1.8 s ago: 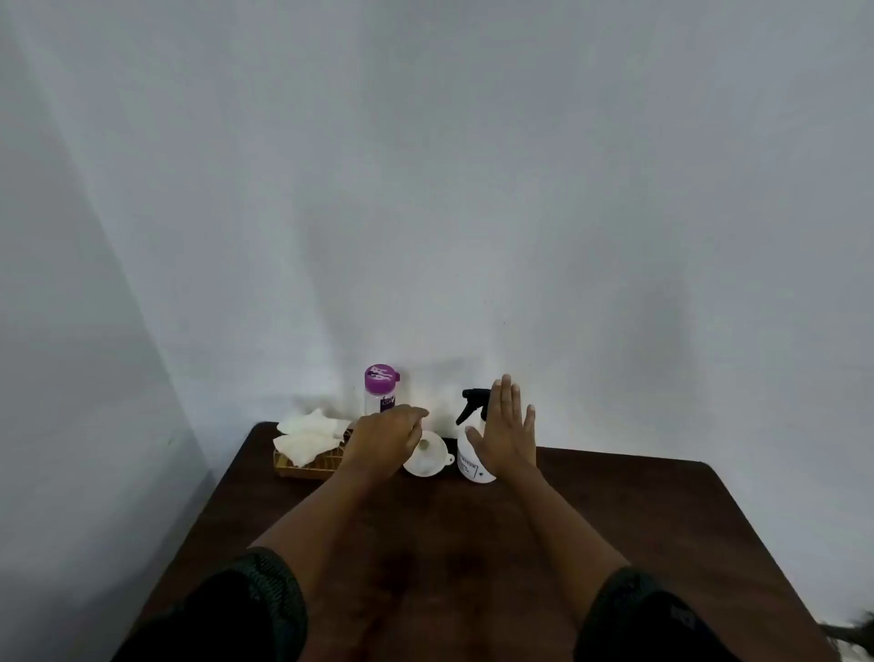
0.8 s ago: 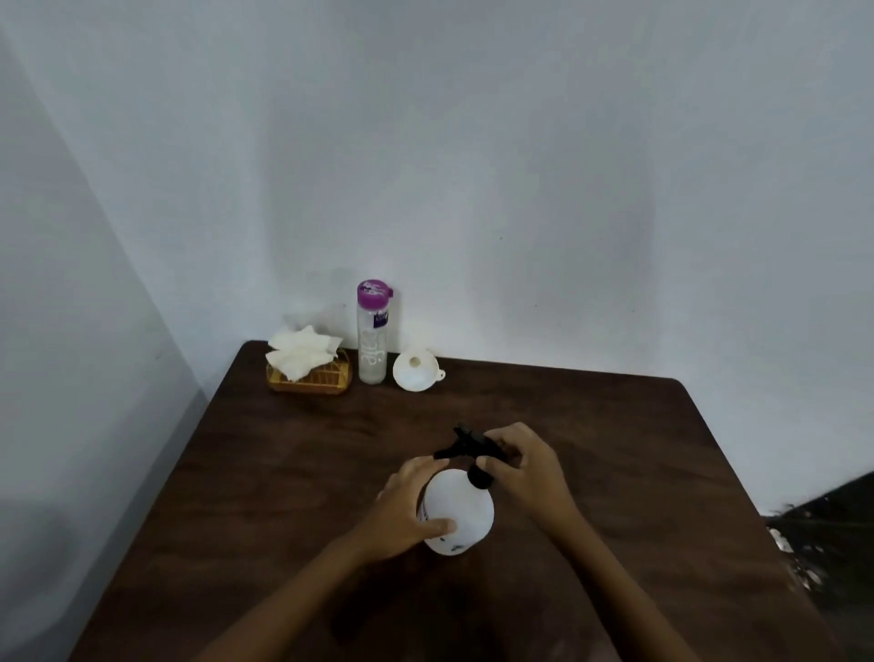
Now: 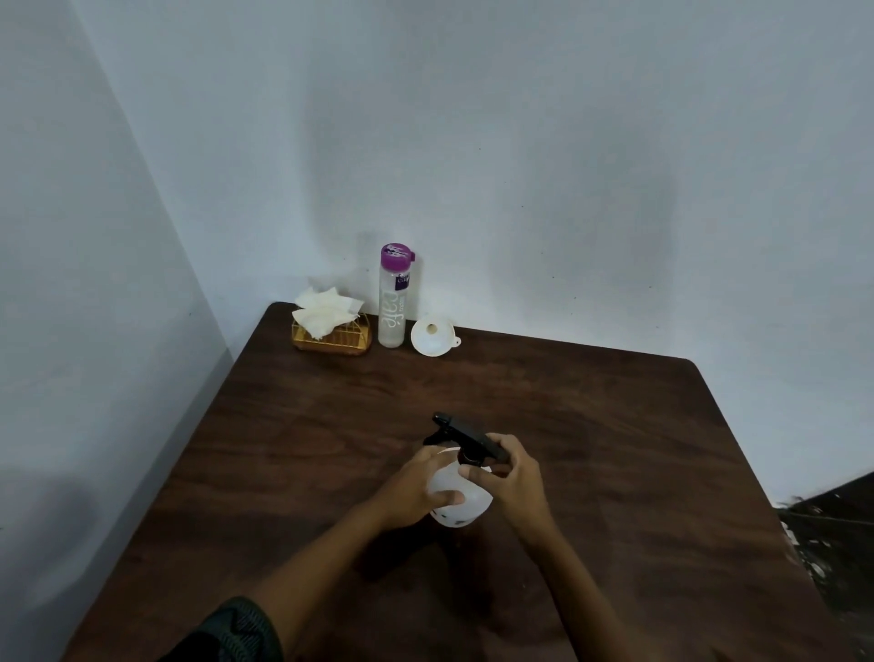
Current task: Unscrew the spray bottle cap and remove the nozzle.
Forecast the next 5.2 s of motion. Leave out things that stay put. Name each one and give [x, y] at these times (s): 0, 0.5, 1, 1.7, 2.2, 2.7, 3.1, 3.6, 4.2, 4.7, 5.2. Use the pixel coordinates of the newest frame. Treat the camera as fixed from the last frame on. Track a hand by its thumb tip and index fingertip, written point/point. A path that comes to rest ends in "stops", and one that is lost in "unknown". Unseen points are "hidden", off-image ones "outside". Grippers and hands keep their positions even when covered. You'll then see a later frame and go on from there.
left hand: [470, 497]/[465, 453] [469, 493]/[457, 450] [465, 495]/[454, 450] [464, 498]/[454, 456] [462, 499]/[451, 455] [465, 496]/[451, 454] [469, 496]/[455, 452] [467, 499]/[452, 456] [465, 498]/[447, 461] [465, 498]/[451, 457] [461, 495]/[448, 447]

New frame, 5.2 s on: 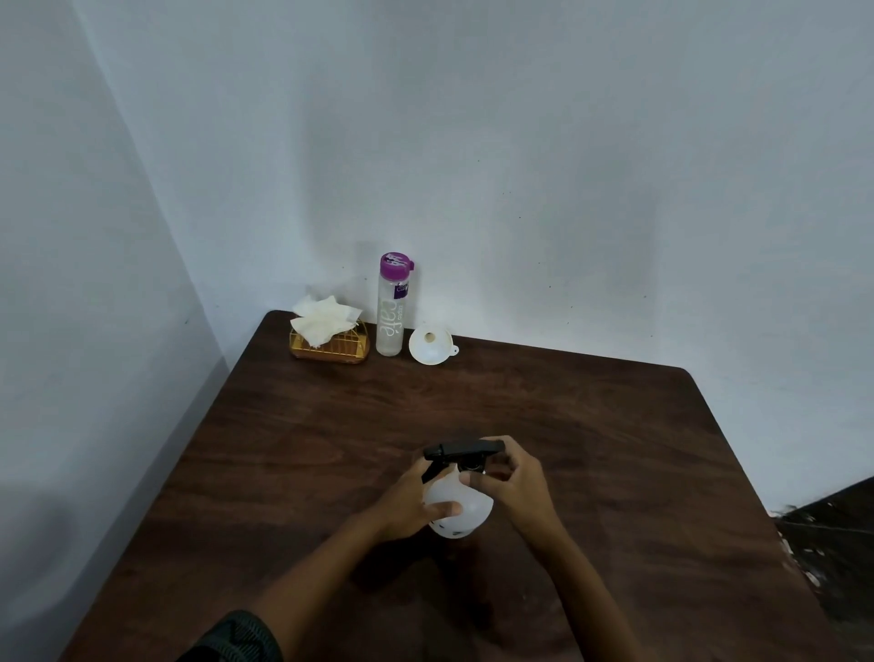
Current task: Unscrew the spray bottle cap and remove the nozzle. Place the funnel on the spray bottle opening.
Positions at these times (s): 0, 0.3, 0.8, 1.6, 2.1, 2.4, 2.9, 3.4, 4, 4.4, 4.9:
black spray nozzle with white tube: [466, 453] [493, 413] [593, 299] [584, 473] [569, 480] stops
white plastic funnel: [432, 345] [432, 345] [432, 345] [432, 345] [432, 345] [432, 345] [430, 342] [419, 357] [467, 396] [488, 431] [478, 446]
left hand: [461, 505]/[447, 457] [463, 505]/[458, 457] [463, 506]/[459, 459] [463, 505]/[457, 458] [473, 506]/[453, 441] [391, 408]/[401, 395] [342, 392]/[354, 379] [348, 386]/[360, 371] [450, 434]/[443, 361] [484, 456]/[475, 420] [472, 468]/[465, 433]
right hand: [461, 474]/[470, 449] [483, 444]/[490, 415] [576, 330]/[589, 303] [597, 489]/[614, 497] [602, 453]/[617, 461] [506, 371]/[505, 367] [444, 345]/[445, 321] [437, 346]/[436, 352] [475, 370]/[467, 376] [493, 401]/[487, 406] [482, 414]/[474, 417]

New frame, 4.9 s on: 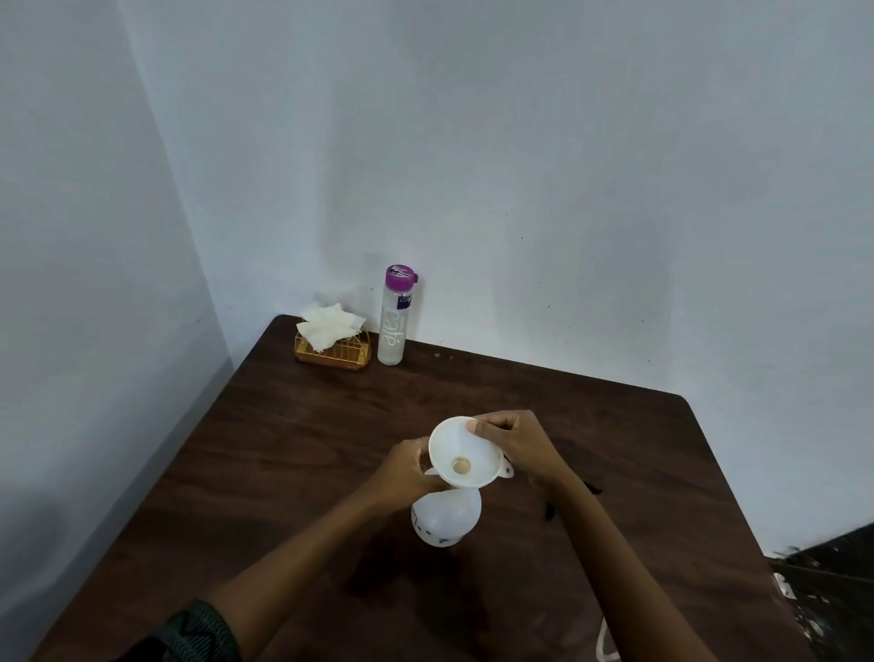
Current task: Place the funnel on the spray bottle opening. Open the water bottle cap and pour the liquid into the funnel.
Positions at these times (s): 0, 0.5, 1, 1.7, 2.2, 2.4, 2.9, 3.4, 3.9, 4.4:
clear water bottle with purple label: [395, 325] [395, 325] [395, 325] [395, 325] [432, 317] [500, 315] [586, 437] [596, 473] stops
purple bottle cap: [400, 277] [400, 277] [400, 277] [400, 277] [440, 276] [508, 260] [614, 346] [635, 377] [617, 374] [646, 370]
left hand: [459, 475]/[455, 440] [463, 474]/[456, 431] [465, 476]/[466, 437] [406, 283]/[394, 237] [450, 299]/[443, 267] [523, 292]/[518, 252] [645, 382]/[630, 330] [668, 377]/[672, 360] [650, 399]/[642, 356] [635, 361]/[691, 332]
right hand: [471, 422]/[464, 425] [500, 458]/[493, 444] [502, 444]/[495, 428] [521, 416]/[513, 407] [563, 476]/[553, 469] [558, 431]/[547, 419] [548, 403]/[586, 368] [557, 422]/[608, 387] [561, 437]/[594, 405] [560, 425]/[592, 399]

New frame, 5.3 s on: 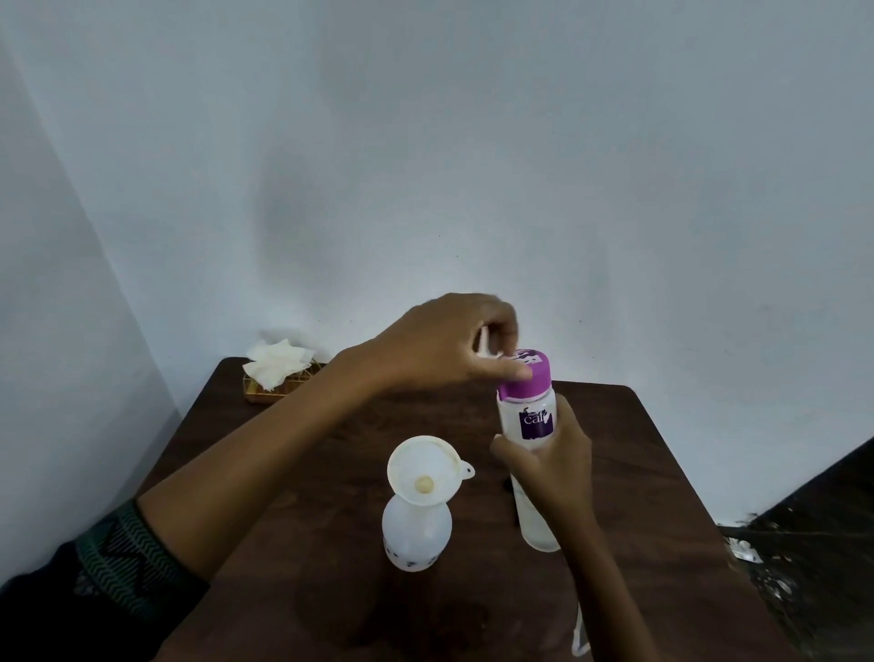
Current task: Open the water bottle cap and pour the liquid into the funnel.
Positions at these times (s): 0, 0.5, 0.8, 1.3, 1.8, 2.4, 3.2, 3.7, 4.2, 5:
clear water bottle with purple label: [534, 471] [532, 465] [536, 466] [535, 460] [520, 479] [520, 488] [512, 484] stops
purple bottle cap: [524, 373] [514, 369] [517, 368] [426, 364] [349, 526] [351, 544] stops
left hand: [533, 367]/[515, 356] [548, 349]/[499, 356] [509, 396]/[557, 348] [430, 390]/[430, 324] [355, 549]/[351, 501] [440, 519]/[421, 409] [445, 501]/[423, 429] stops
right hand: [495, 440]/[517, 408] [487, 438]/[513, 406] [495, 440]/[517, 410] [495, 441]/[519, 410] [472, 471]/[497, 428] [471, 480]/[490, 436] [467, 496]/[477, 455] stops

